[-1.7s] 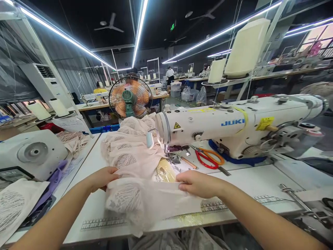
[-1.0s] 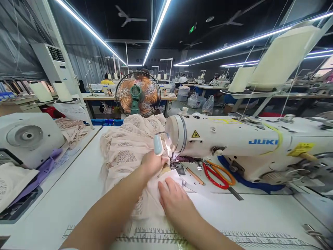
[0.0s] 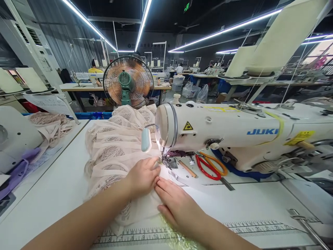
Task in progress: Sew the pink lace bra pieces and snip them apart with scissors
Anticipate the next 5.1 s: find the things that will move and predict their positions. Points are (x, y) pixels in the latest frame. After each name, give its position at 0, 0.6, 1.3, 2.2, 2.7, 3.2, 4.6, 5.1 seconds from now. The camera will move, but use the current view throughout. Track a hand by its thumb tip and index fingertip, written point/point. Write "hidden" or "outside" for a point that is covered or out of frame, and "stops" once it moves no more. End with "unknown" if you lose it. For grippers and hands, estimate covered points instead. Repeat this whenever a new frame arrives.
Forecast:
pink lace bra piece: (133, 203) (133, 198) (132, 197) (117, 178) (113, 175) (111, 167) (122, 150) (113, 139)
left hand: (158, 176)/(160, 170) (160, 172)/(162, 166) (161, 172)/(163, 168) (165, 184)/(165, 181) (161, 182)/(166, 180) (158, 172)/(163, 170) (115, 188)/(118, 172) unknown
right hand: (161, 206)/(153, 188) (163, 197)/(155, 185) (168, 194)/(160, 189) (175, 184)/(170, 186) (172, 187)/(166, 183) (171, 191)/(164, 183) unknown

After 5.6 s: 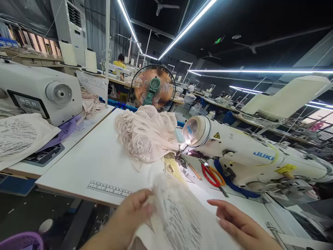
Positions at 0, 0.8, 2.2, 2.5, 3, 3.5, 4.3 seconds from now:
pink lace bra piece: (180, 217) (123, 164) (118, 157) (115, 154) (116, 149) (116, 147) (131, 169)
left hand: (155, 208)/(162, 202) (176, 179)/(178, 173) (173, 176)/(180, 172) (175, 171)/(180, 170) (177, 161)/(178, 163) (173, 157)/(175, 157) (163, 159)/(157, 154)
right hand: (211, 210)/(202, 198) (179, 178)/(173, 172) (181, 188)/(176, 175) (185, 190)/(178, 179) (184, 189)/(179, 181) (154, 192)/(156, 194) (220, 194)/(219, 203)

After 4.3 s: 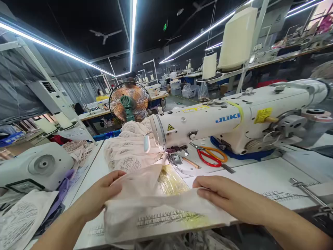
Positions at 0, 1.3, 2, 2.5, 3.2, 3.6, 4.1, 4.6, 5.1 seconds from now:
pink lace bra piece: (139, 193) (149, 195) (148, 195) (147, 192) (150, 189) (151, 188) (151, 188) (149, 185) (135, 176)
left hand: (126, 185)/(129, 178) (160, 158)/(161, 159) (165, 176)/(167, 168) (166, 175)/(167, 168) (167, 178)/(169, 168) (168, 178)/(170, 167) (167, 178)/(169, 166) (164, 173)/(167, 163) (172, 179)/(176, 175)
right hand: (196, 189)/(199, 200) (166, 177)/(164, 170) (175, 182)/(171, 175) (176, 182)/(171, 179) (176, 182)/(171, 182) (177, 181)/(171, 178) (177, 182)/(172, 178) (179, 181)/(172, 177) (180, 178)/(174, 179)

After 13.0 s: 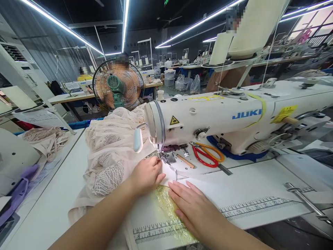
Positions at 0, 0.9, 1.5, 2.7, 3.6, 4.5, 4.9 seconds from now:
pink lace bra piece: (113, 184) (113, 179) (115, 179) (112, 170) (141, 191) (132, 198) (131, 199)
left hand: (164, 175)/(162, 166) (157, 170)/(159, 170) (153, 178)/(163, 174) (145, 162)/(155, 160) unknown
right hand: (178, 205)/(168, 196) (167, 199)/(160, 183) (178, 192)/(169, 185) (179, 188)/(172, 189) outside (159, 193)/(156, 185) (157, 191)/(151, 179)

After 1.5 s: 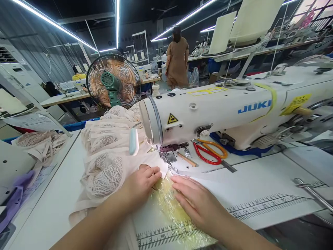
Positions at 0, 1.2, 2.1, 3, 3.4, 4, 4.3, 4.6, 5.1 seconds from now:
pink lace bra piece: (112, 184) (109, 174) (137, 202) (132, 202) (130, 204) (130, 206) (131, 205) (132, 203) (134, 198)
left hand: (153, 181)/(163, 175) (144, 163)/(154, 160) unknown
right hand: (180, 195)/(170, 188) (180, 191)/(172, 192) outside (160, 195)/(156, 186) (157, 194)/(151, 181) (168, 196)/(160, 184) (170, 196)/(162, 189) (170, 196)/(163, 189) (171, 193)/(164, 191)

